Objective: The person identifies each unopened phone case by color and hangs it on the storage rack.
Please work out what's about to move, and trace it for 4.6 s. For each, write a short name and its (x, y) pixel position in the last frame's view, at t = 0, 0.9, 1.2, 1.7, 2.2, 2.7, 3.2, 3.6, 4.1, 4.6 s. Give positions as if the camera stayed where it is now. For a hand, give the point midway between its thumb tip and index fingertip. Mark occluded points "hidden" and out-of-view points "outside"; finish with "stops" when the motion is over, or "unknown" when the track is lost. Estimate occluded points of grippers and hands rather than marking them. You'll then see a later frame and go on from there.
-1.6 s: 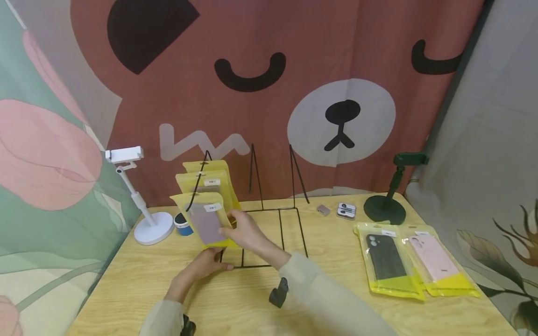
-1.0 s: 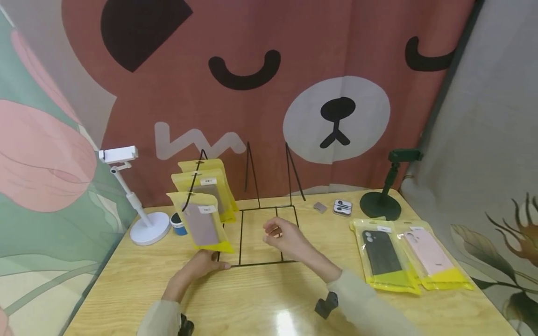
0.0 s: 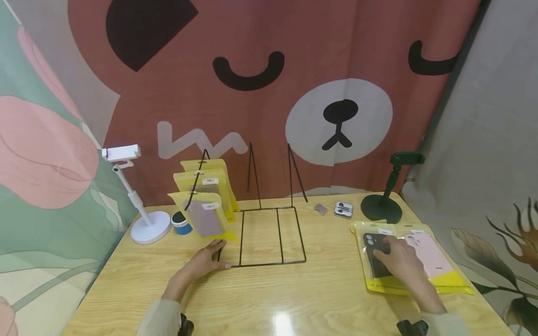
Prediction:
black phone case in yellow packet: (381, 258) (382, 257) (382, 257) (386, 253) (387, 251) (376, 250) (343, 243) (320, 245) (298, 243) (277, 232)
right hand: (382, 247) (386, 250) (387, 249) (394, 246) (397, 242) (389, 239) (354, 235) (331, 238) (311, 237) (290, 228)

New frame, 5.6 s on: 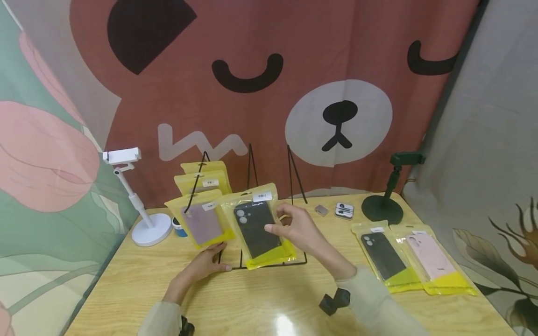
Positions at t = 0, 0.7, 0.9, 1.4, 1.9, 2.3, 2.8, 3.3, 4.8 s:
black phone case in yellow packet: (258, 229) (261, 210) (261, 206) (258, 196) (253, 191) stops
right hand: (270, 225) (272, 204) (273, 197) (270, 193) (296, 219) (322, 236) (341, 240) (358, 241) (385, 248)

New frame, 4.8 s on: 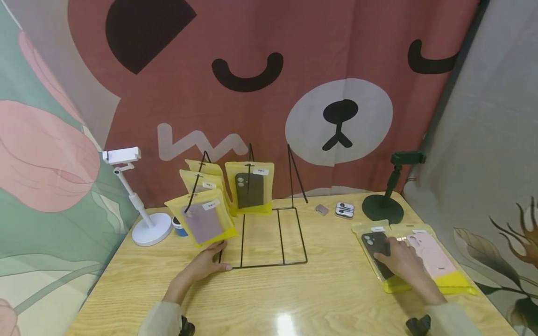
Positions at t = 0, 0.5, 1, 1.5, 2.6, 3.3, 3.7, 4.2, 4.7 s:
black phone case in yellow packet: (382, 256) (380, 256) (379, 256) (379, 257) (378, 258) (363, 258) (345, 254) (332, 253) (322, 250)
right hand: (386, 248) (385, 250) (384, 250) (383, 250) (385, 252) (371, 244) (351, 244) (338, 245) (329, 243)

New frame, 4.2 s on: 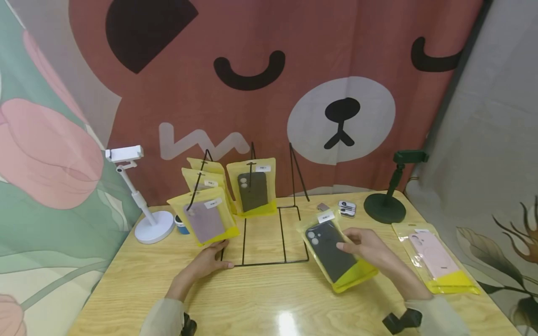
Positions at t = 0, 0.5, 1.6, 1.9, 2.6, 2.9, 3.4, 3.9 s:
black phone case in yellow packet: (333, 251) (323, 248) (287, 239) (279, 234) (269, 229) (266, 228) (262, 227) (262, 229)
right hand: (339, 243) (330, 241) (298, 235) (291, 229) (280, 224) (277, 223) (272, 221) (272, 223)

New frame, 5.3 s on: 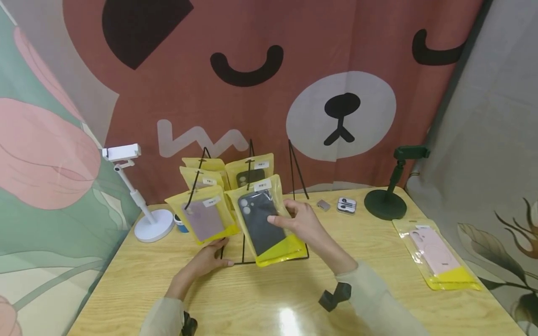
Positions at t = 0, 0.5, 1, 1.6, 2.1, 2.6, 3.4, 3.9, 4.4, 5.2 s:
black phone case in yellow packet: (262, 222) (261, 212) (259, 199) (253, 199) stops
right hand: (272, 215) (271, 207) (271, 199) (325, 233) (373, 236) (413, 236) (427, 252) (432, 253) (434, 255) (437, 256)

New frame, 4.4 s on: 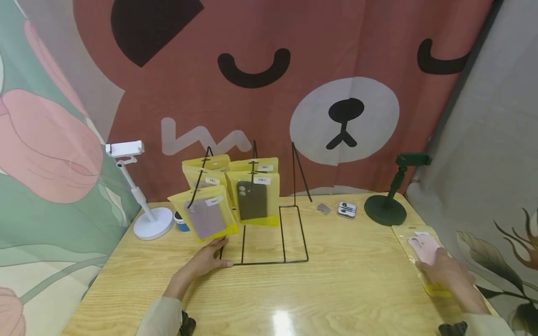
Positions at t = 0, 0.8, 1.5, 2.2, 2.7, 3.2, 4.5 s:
pink phone case in yellow packet: (430, 256) (428, 256) (405, 270) (357, 246) (337, 232) (329, 234) hidden
right hand: (433, 261) (436, 262) (416, 264) (371, 243) (352, 232) (344, 234) unknown

